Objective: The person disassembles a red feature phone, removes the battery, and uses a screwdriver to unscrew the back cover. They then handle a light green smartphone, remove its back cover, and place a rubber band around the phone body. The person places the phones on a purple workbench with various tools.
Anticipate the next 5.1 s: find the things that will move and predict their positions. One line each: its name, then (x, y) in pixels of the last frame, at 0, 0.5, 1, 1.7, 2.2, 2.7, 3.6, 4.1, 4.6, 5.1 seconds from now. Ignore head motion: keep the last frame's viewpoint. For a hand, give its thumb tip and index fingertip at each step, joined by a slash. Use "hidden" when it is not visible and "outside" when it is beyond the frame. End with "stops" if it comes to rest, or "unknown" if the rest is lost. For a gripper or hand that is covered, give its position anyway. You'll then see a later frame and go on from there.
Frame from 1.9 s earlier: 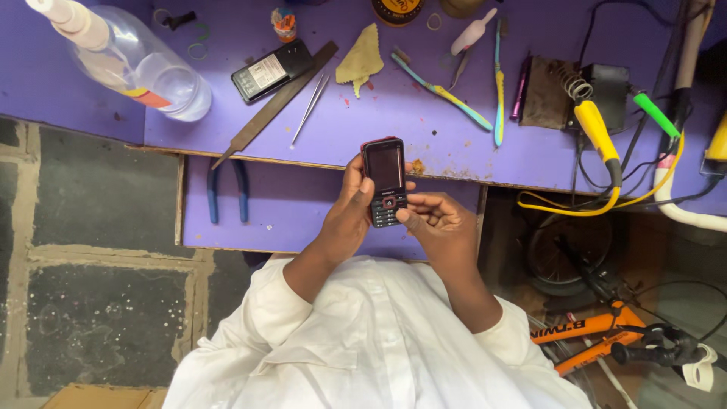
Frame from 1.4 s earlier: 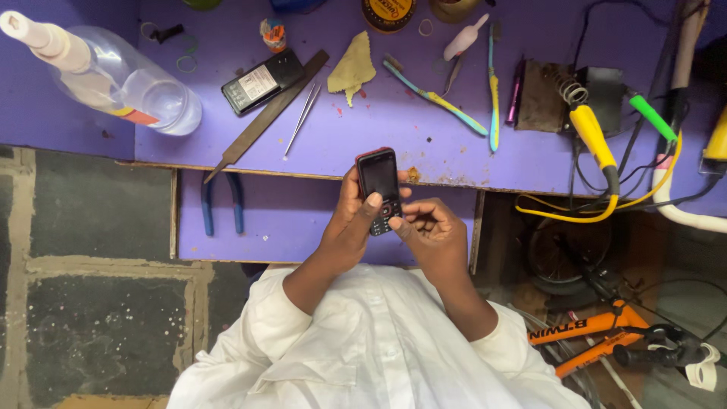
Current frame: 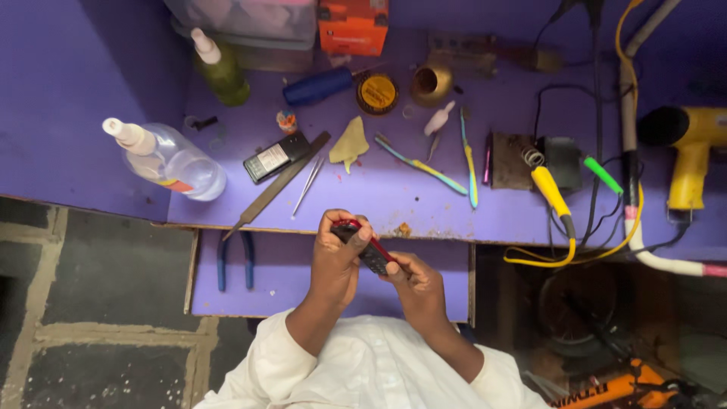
red feature phone body: (367, 243) (368, 245) (371, 255) (379, 265) (380, 257) (369, 238) (352, 236) (348, 244) (351, 238) (351, 239)
left hand: (366, 231)/(352, 219) (349, 221)/(352, 222) (343, 233)/(349, 220) (372, 282)/(369, 256) (371, 274)/(371, 248) (354, 239)/(350, 218) (327, 224)/(341, 212) (337, 231)/(341, 218) (348, 237)/(337, 212) (349, 235)/(336, 211)
right hand: (389, 265)/(383, 254) (391, 267)/(384, 257) (402, 258)/(381, 260) (392, 282)/(389, 249) (399, 262)/(399, 236) (389, 252)/(397, 226) (381, 254)/(382, 239) (366, 260)/(371, 243) (364, 256)/(368, 232) (364, 256)/(366, 232)

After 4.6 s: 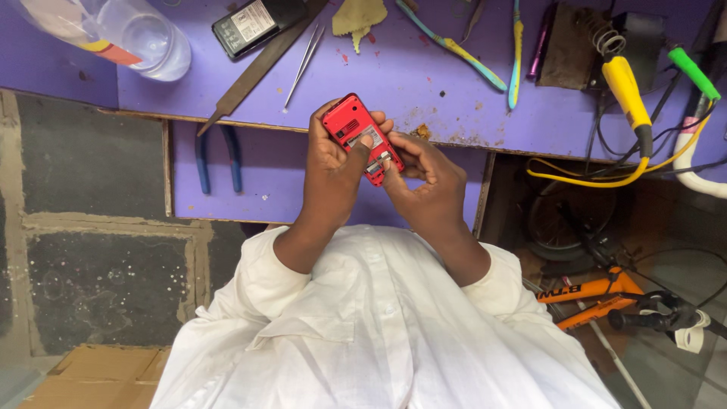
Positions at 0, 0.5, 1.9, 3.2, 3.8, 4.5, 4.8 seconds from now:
red feature phone body: (362, 139) (362, 139) (361, 100) (372, 90) stops
left hand: (368, 138)/(353, 105) (368, 136)/(352, 102) (358, 108)/(341, 52) (200, 172)/(197, 174) (294, 182)/(283, 169) (269, 56)/(235, 30) (264, 45)/(240, 19)
right hand: (386, 162)/(392, 133) (385, 162)/(390, 133) (483, 138)/(489, 133) (400, 192)/(417, 168) (372, 163)/(374, 146) (459, 177)/(459, 159) (459, 167)/(452, 152)

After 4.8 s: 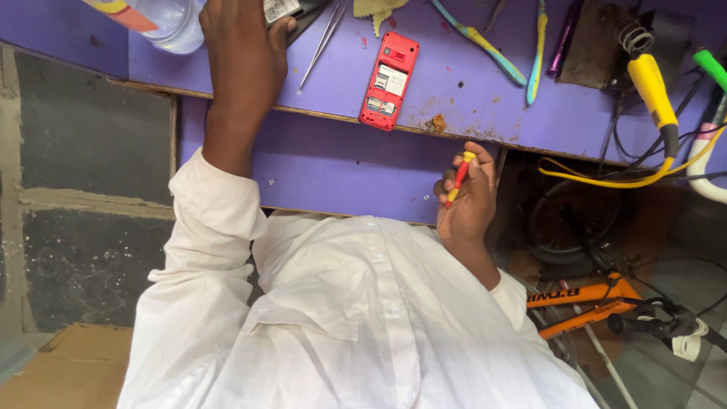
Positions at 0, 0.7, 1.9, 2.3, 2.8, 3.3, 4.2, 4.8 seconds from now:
black phone back cover: (295, 9) (348, 76) (364, 45) (323, 58) stops
black phone battery with white label: (282, 8) (338, 87) hidden hidden (317, 61) stops
red and yellow screwdriver: (459, 180) (448, 154) (470, 164) (477, 139) (444, 134) (437, 129) (432, 113) (417, 111)
left hand: (287, 26)/outside (348, 106)/(321, 60) (354, 32)/(352, 29) (357, 44)/(348, 27) (389, 128)/(383, 119) (399, 132)/(391, 123) (398, 133)/(399, 119) (393, 128)/(391, 111)
right hand: (477, 162)/(470, 147) (435, 153)/(433, 139) (487, 156)/(487, 132) (493, 157)/(517, 136) (439, 152)/(483, 142) (431, 146)/(472, 135) (423, 125)/(460, 108) (412, 121)/(438, 106)

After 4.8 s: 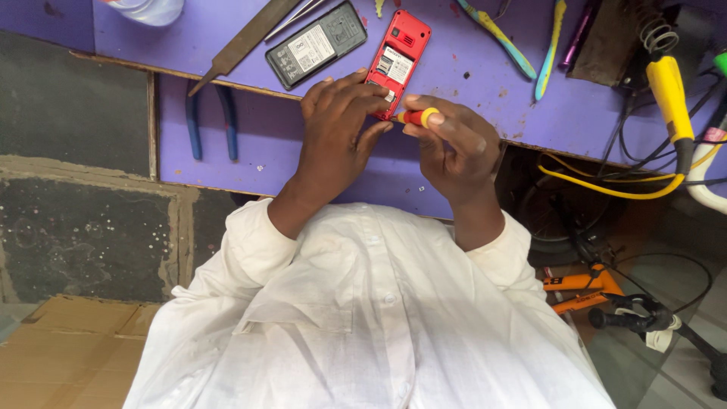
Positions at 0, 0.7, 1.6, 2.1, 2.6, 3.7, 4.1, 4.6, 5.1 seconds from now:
red feature phone body: (396, 65) (394, 50) (390, 53) (392, 53) (393, 54) (397, 59) stops
red and yellow screwdriver: (416, 117) (408, 101) (407, 102) (409, 107) (414, 115) (475, 124) (428, 111) (404, 112) (403, 114)
left hand: (389, 126)/(388, 109) (375, 111)/(381, 97) (375, 112)/(378, 101) (373, 113)/(378, 101) (376, 115)/(381, 97) (357, 64)/(347, 58) (378, 112)/(373, 105) (371, 111)/(368, 102) (369, 112)/(365, 102)
right hand: (409, 126)/(438, 116) (396, 122)/(431, 103) (394, 112)/(427, 105) (397, 124)/(430, 113) (407, 118)/(432, 116) (474, 137)/(522, 131) (422, 124)/(464, 115) (398, 121)/(433, 113) (396, 125)/(433, 120)

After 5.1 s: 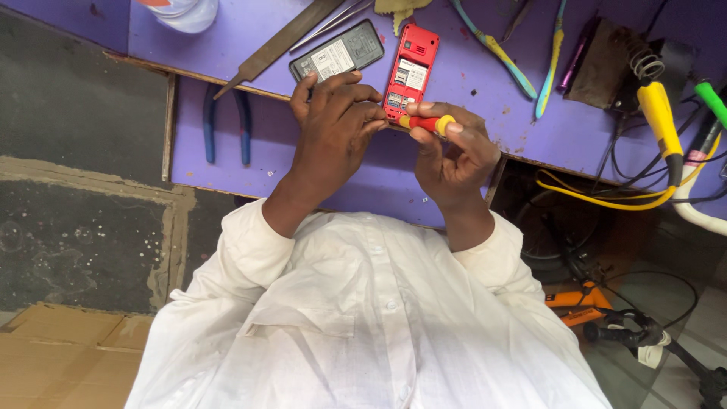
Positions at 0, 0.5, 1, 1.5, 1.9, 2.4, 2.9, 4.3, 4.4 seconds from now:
red feature phone body: (411, 75) (411, 75) (409, 73) (409, 73) (410, 74) (411, 71) (412, 72) (425, 71) (426, 75)
red and yellow screwdriver: (423, 123) (422, 116) (417, 104) (417, 103) (407, 109) (400, 107) (402, 102) (410, 101) (416, 99)
left hand: (385, 122)/(382, 113) (380, 121)/(380, 113) (380, 118)/(386, 104) (358, 127)/(386, 105) (372, 123)/(384, 103) (389, 120)/(380, 82) (391, 121)/(383, 75) (391, 119)/(380, 72) (385, 111)/(365, 65)
right hand: (415, 133)/(452, 128) (412, 125)/(448, 114) (400, 114)/(434, 106) (395, 114)/(432, 102) (383, 121)/(421, 109) (383, 126)/(409, 108) (383, 122)/(413, 101) (383, 117)/(422, 102) (396, 112)/(431, 101)

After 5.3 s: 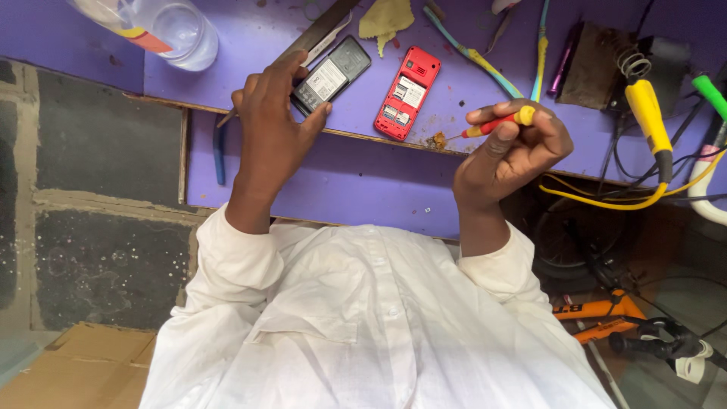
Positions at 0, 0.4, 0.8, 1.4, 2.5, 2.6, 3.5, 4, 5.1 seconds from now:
black phone battery with white label: (324, 81) (327, 72) (323, 72) (372, 140) (407, 95) stops
red and yellow screwdriver: (492, 125) (472, 118) (453, 118) (422, 136) (452, 93) (446, 91) (477, 150) (498, 192) (490, 99)
left hand: (327, 111)/(300, 51) (332, 103)/(284, 38) (327, 101)/(274, 35) (361, 156)/(364, 163) (391, 135)/(358, 84) (392, 135)/(360, 84) (349, 18)/(349, 11) outside (440, 102)/(425, 93)
right hand: (506, 128)/(535, 113) (437, 102)/(470, 85) (416, 104)/(448, 78) (399, 133)/(397, 120) (422, 88)/(424, 70) (420, 86)/(419, 68) (460, 139)/(455, 146) (511, 178)/(487, 162) (480, 112)/(528, 99)

